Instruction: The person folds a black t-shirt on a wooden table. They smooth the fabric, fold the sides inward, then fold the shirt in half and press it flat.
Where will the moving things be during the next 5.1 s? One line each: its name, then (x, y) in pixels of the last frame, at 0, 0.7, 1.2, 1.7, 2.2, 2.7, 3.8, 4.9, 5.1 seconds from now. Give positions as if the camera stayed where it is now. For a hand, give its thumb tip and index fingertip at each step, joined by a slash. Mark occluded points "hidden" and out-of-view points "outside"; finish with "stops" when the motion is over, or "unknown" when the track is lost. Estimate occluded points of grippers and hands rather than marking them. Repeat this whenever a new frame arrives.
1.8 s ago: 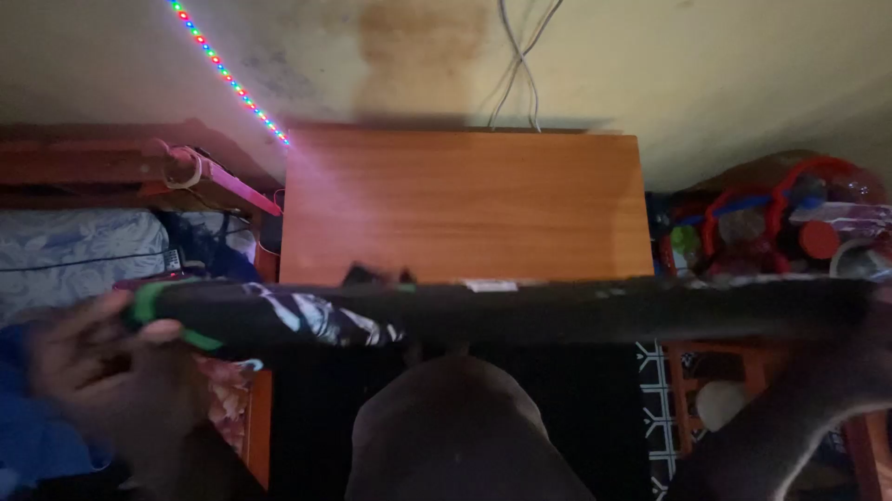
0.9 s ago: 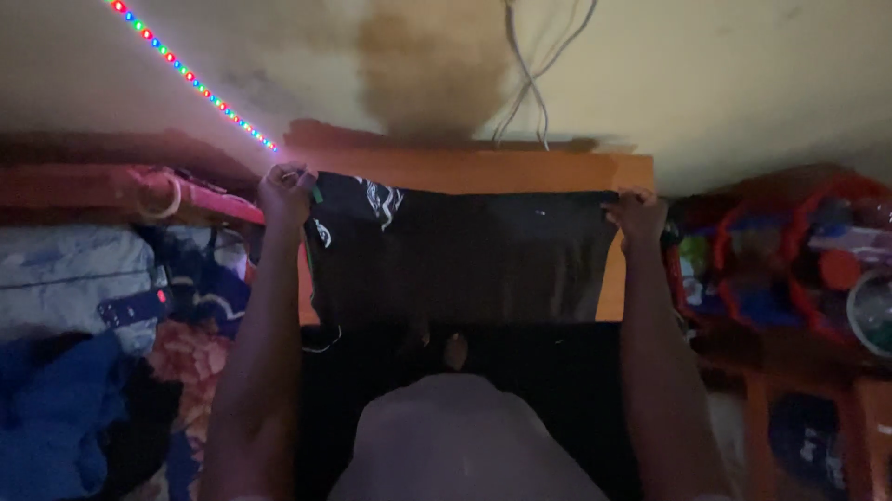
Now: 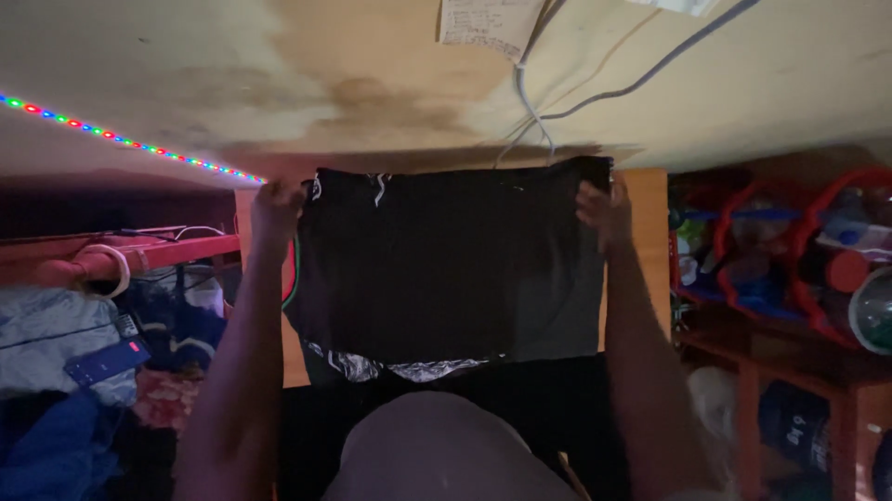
black t-shirt with red and green collar: (449, 271) (440, 248) (426, 242) (421, 225) (424, 243) stops
left hand: (300, 193)/(284, 182) (321, 172)/(321, 174) (327, 207)/(306, 182) (317, 203)/(286, 170) (396, 172)/(372, 144) (354, 198)/(323, 167) (383, 316)/(334, 276) (387, 323)/(334, 270) (386, 322)/(333, 269)
right hand: (620, 183)/(609, 168) (540, 238)/(561, 208) (514, 209)/(541, 177) (502, 182)/(541, 156) (495, 149)/(510, 140) (509, 182)/(536, 155) (462, 279)/(472, 238) (524, 247)/(552, 218) (534, 223)/(570, 198)

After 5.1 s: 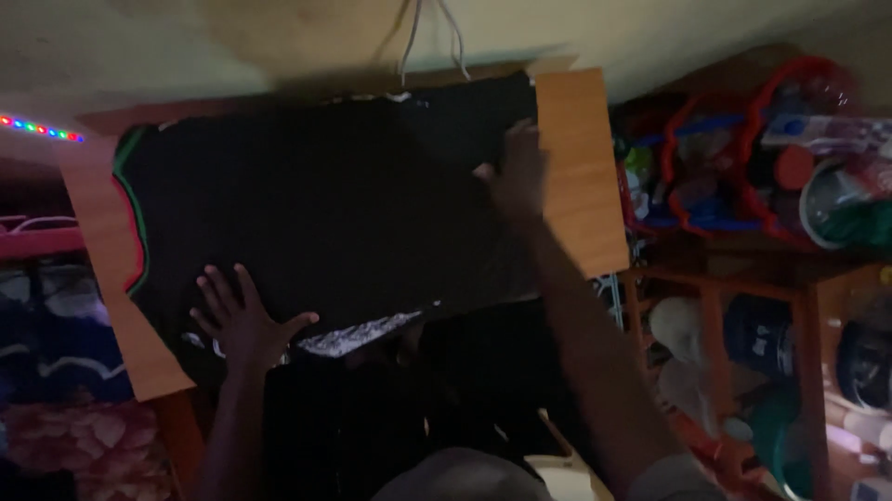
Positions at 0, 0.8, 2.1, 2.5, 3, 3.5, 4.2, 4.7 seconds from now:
left hand: (318, 317)/(235, 265) (316, 317)/(231, 269) (246, 334)/(176, 326) (276, 188)/(226, 146) (214, 203)/(154, 162) (246, 270)/(191, 229) (313, 316)/(266, 286) (253, 331)/(194, 312)
right hand: (477, 167)/(515, 128) (395, 229)/(410, 178) (486, 247)/(516, 211) (394, 229)/(411, 185) (396, 231)/(412, 189) (391, 232)/(409, 191) (367, 318)/(368, 270) (419, 318)/(429, 270)

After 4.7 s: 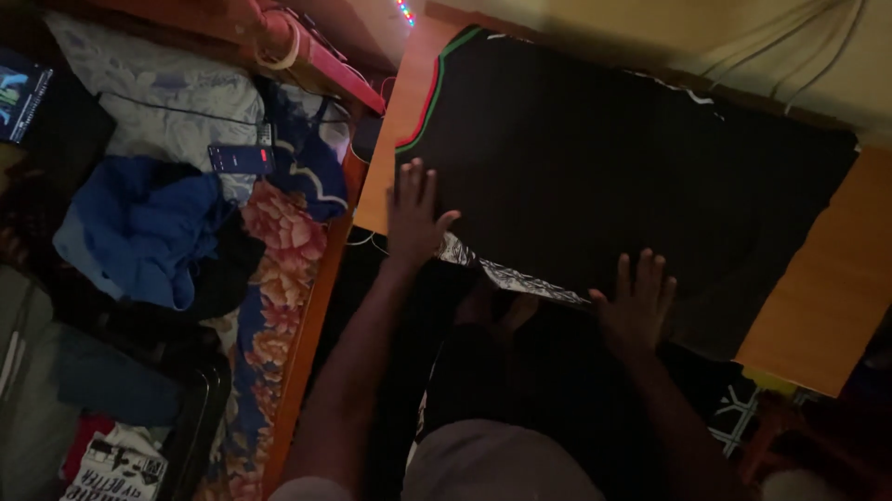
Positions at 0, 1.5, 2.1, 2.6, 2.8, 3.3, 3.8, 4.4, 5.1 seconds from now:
left hand: (456, 215)/(426, 173) (513, 223)/(498, 181) (482, 219)/(459, 177) (476, 223)/(450, 186) (460, 208)/(432, 170) (527, 190)/(508, 149) (514, 193)/(494, 153) (509, 197)/(491, 158) (502, 200)/(483, 162)
right hand: (590, 292)/(626, 256) (651, 265)/(705, 238) (735, 280)/(801, 264) (701, 271)/(760, 250) (768, 291)/(845, 284) (765, 211)/(822, 187) (769, 140)/(846, 110) (792, 151)/(872, 131) (700, 201)/(782, 169)

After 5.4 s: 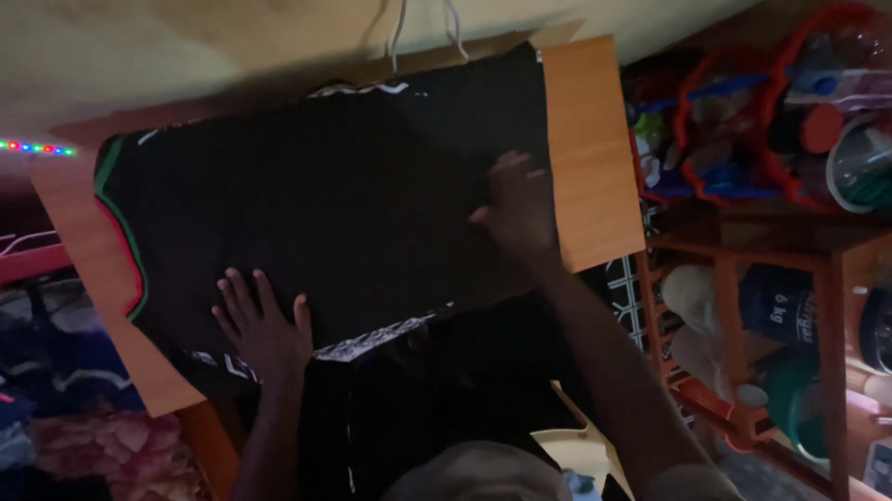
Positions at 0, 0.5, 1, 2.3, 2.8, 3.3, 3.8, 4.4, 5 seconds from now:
black t-shirt with red and green collar: (334, 216) (334, 216) (334, 216) (334, 216) (361, 214) (363, 206) (389, 233) stops
left hand: (301, 296)/(256, 274) (301, 321)/(264, 296) (361, 345)/(318, 324) (265, 308)/(195, 252) (254, 265)/(175, 197) (252, 246)/(168, 175) (349, 320)/(303, 286) (326, 373)/(270, 357) (341, 387)/(288, 368)
right hand: (473, 223)/(492, 175) (448, 301)/(459, 255) (461, 303)/(474, 261) (471, 245)/(504, 180) (470, 214)/(500, 139) (467, 197)/(500, 120) (405, 314)/(405, 267) (438, 332)/(456, 286) (460, 349)/(481, 307)

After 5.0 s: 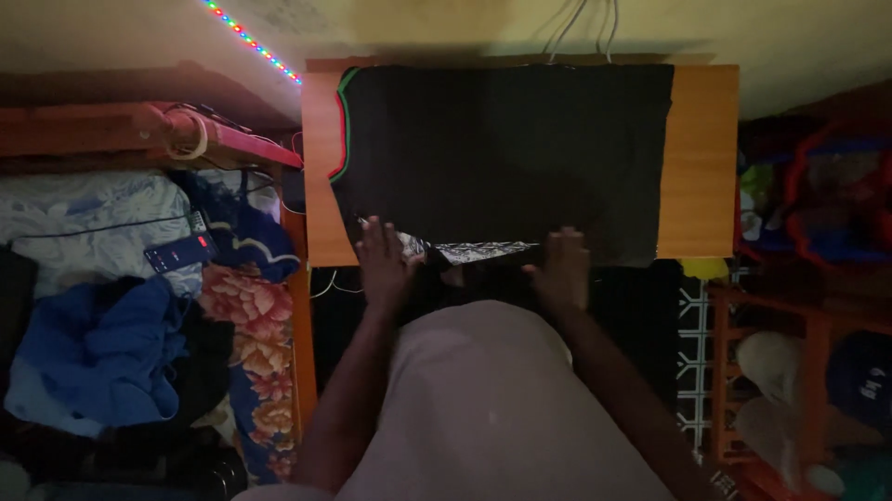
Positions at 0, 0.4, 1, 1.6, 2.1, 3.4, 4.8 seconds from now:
left hand: (421, 255)/(387, 223) (391, 248)/(361, 217) (431, 267)/(416, 223) (416, 251)/(385, 218) (387, 199)/(345, 170) (443, 265)/(419, 230) (453, 288)/(441, 254)
right hand: (526, 265)/(555, 232) (537, 257)/(557, 221) (512, 268)/(517, 228) (535, 257)/(562, 224) (530, 235)/(564, 206) (528, 269)/(543, 233) (564, 287)/(570, 244)

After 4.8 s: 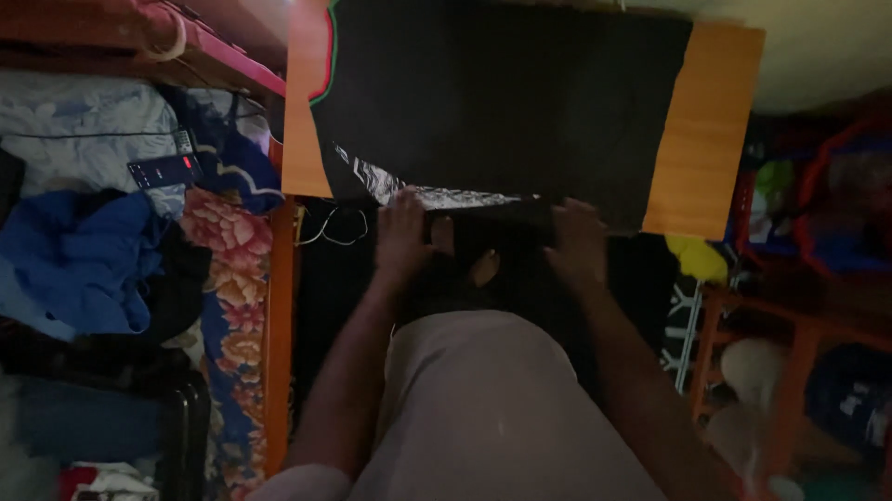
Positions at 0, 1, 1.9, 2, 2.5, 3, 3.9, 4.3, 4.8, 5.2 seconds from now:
left hand: (435, 235)/(428, 195) (418, 183)/(377, 146) (408, 136)/(384, 94) (372, 127)/(345, 86) (343, 103)/(302, 71) (399, 93)/(371, 49) (424, 65)/(394, 19) (454, 108)/(439, 61) (438, 122)/(419, 80) (381, 130)/(362, 92)
right hand: (546, 253)/(560, 210) (513, 220)/(545, 170) (469, 185)/(495, 148) (495, 186)/(527, 159) (466, 158)/(495, 124) (461, 154)/(489, 121) (544, 139)/(586, 122) (475, 69)/(504, 23) (473, 136)/(504, 96) (578, 176)/(622, 160)

